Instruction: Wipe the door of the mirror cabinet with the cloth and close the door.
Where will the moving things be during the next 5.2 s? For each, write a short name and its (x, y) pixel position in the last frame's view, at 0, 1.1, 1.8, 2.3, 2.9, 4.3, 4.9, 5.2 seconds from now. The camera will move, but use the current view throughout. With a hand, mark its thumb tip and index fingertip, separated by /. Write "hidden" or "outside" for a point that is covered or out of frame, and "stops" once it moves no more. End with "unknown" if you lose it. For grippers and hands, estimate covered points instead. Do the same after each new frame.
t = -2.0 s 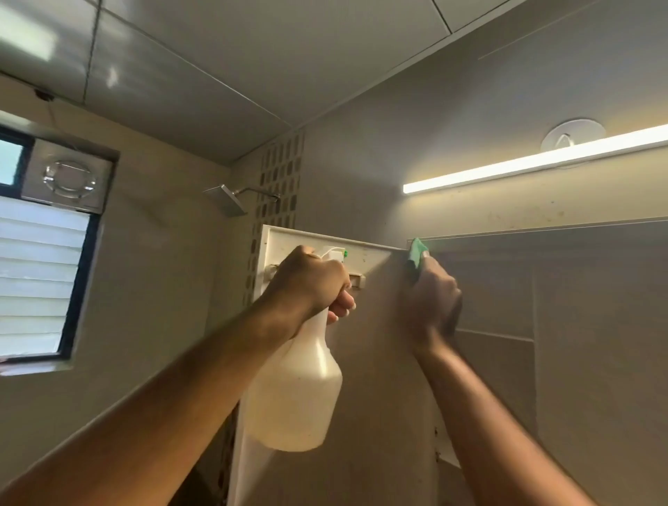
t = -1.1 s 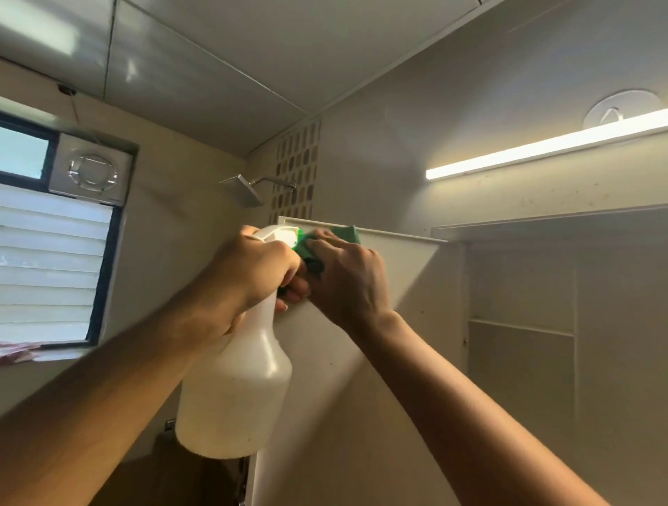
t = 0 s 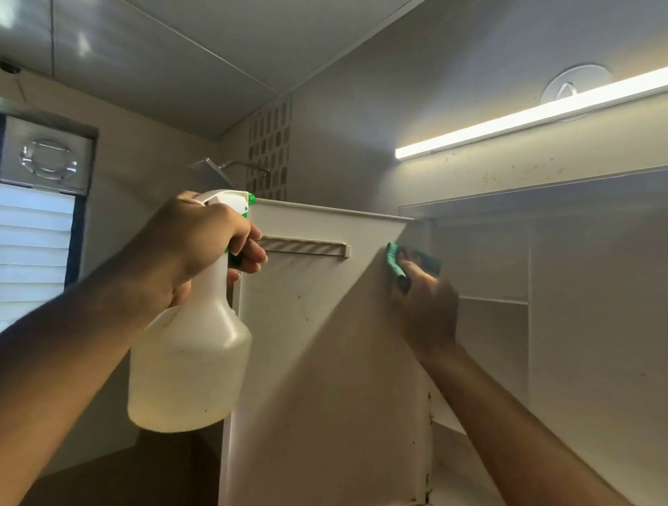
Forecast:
white spray bottle with green nozzle: (196, 336) (237, 423) (223, 419) (189, 411) (137, 419) (198, 460) outside outside
green cloth: (405, 265) (438, 307) (401, 282) (338, 289) (261, 291) (423, 309) (448, 403) (452, 410)
left hand: (234, 244)/(257, 243) (279, 314)/(296, 317) (269, 302)/(286, 309) (235, 298)/(255, 300) (191, 304)/(217, 299) (247, 337)/(264, 337) (231, 419)/(254, 414) (268, 416)/(283, 412)
right hand: (401, 273)/(401, 257) (447, 309)/(445, 280) (393, 282)/(411, 258) (315, 281)/(350, 259) (226, 303)/(238, 262) (432, 291)/(422, 293) (462, 380)/(452, 374) (465, 388)/(457, 384)

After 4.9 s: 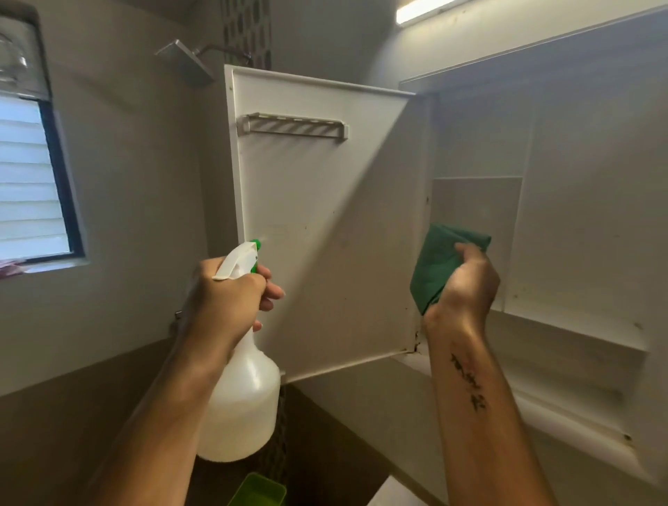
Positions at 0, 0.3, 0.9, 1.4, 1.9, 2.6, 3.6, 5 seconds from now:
white spray bottle with green nozzle: (242, 373) (272, 367) (336, 343) (255, 348) (199, 355) (214, 354) (250, 396) (282, 410)
green cloth: (438, 265) (441, 270) (468, 267) (418, 219) (357, 228) (315, 236) (440, 284) (407, 274)
left hand: (249, 281)/(269, 277) (281, 278)/(294, 274) (362, 268)/(377, 271) (278, 265)/(295, 261) (223, 265)/(243, 259) (227, 276)/(250, 264) (254, 303)/(274, 295) (298, 330)/(312, 326)
right hand: (452, 245)/(444, 241) (454, 251)/(448, 247) (485, 249)/(474, 244) (394, 210)/(416, 192) (331, 218)/(353, 198) (309, 272)/(291, 257) (461, 257)/(447, 260) (397, 270)/(417, 256)

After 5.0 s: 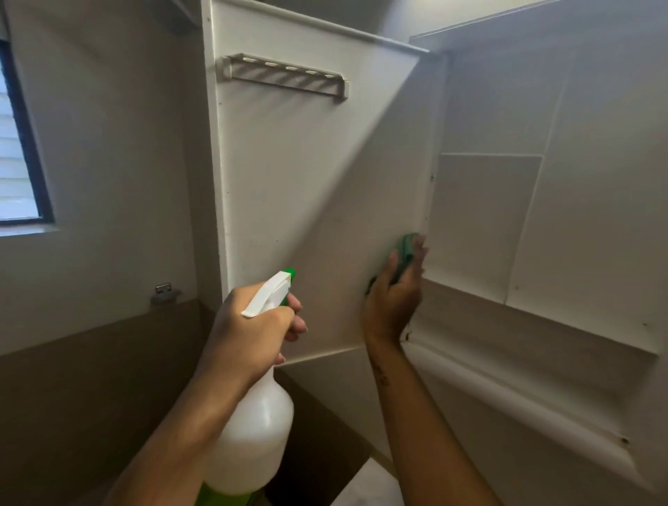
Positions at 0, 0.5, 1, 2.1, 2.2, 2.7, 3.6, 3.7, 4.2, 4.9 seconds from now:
white spray bottle with green nozzle: (259, 405) (181, 408) (194, 404) (229, 435) (232, 446) outside (325, 462) (325, 457) (238, 429) (155, 436)
green cloth: (404, 259) (348, 253) (269, 272) (414, 291) (422, 310) (428, 356) (449, 361) (446, 356) (395, 303) (255, 318)
left hand: (281, 316)/(297, 312) (202, 315)/(224, 309) (200, 317)/(219, 316) (239, 336)/(260, 325) (239, 348)/(259, 337) (245, 406)/(260, 399) (353, 374)/(364, 378) (354, 372)/(366, 377) (268, 347)/(283, 339) (184, 351)/(208, 336)
right hand: (394, 253)/(416, 239) (333, 252)/(361, 231) (248, 299)/(233, 276) (425, 277)/(422, 273) (432, 300)/(429, 293) (439, 348)/(439, 338) (468, 351)/(468, 339) (463, 343)/(462, 333) (380, 310)/(400, 290) (234, 339)/(239, 300)

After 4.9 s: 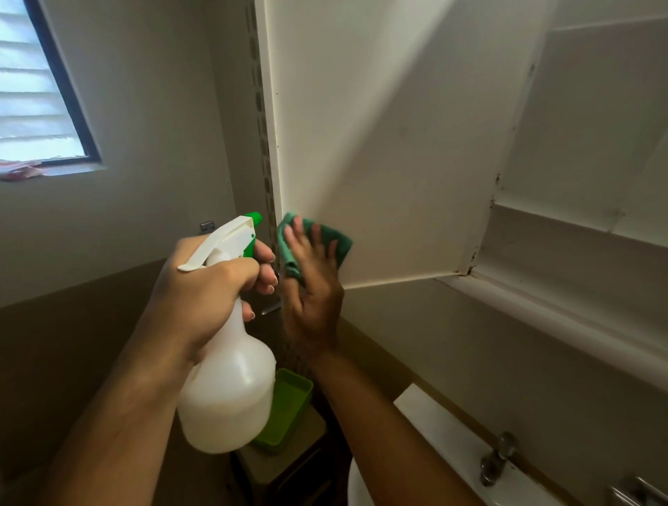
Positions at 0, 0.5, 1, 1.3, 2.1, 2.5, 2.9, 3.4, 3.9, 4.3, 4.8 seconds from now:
white spray bottle with green nozzle: (230, 357) (274, 347) (290, 358) (298, 371) (276, 368) (256, 377) (251, 385) (297, 379) (478, 343) (629, 261) (590, 317)
green cloth: (313, 246) (359, 285) (435, 278) (475, 259) (418, 276) (341, 283) (323, 292) (375, 320) outside outside outside
white mirror cabinet door: (391, 104) (397, 106) (393, 106) (395, 101) (397, 97) (398, 95) (398, 91) (427, 92) stops
left hand: (249, 276)/(271, 262) (288, 265)/(310, 253) (303, 277)/(326, 261) (318, 278)/(338, 267) (302, 282)/(323, 271) (279, 289)/(302, 277) (268, 293)/(293, 280) (319, 285)/(342, 280) (531, 255)/(553, 244) outside unknown
right hand: (292, 268)/(295, 227) (358, 308)/(343, 288) (431, 283)/(425, 282) (479, 261)/(479, 276) (418, 280)/(426, 292) (341, 289)/(349, 297) (319, 293)/(329, 299) (374, 322)/(377, 320) outside outside outside

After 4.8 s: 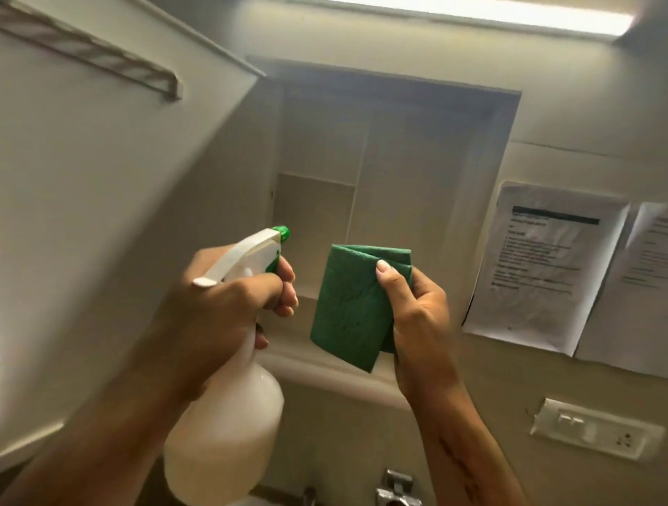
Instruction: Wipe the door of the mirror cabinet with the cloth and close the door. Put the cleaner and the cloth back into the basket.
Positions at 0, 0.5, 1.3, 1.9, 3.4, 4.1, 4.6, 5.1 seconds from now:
white spray bottle with green nozzle: (302, 395) (271, 471) outside outside outside outside outside outside
green cloth: (357, 304) (392, 352) (127, 466) outside (454, 498) (226, 485) outside outside
white mirror cabinet door: (125, 203) (125, 203) (125, 203) (140, 211) (351, 320) (262, 350) hidden hidden
right hand: (386, 265)/(366, 264) (423, 306)/(404, 306) (122, 399)/(87, 350) outside (426, 451)/(406, 419) (188, 463)/(181, 417) outside outside

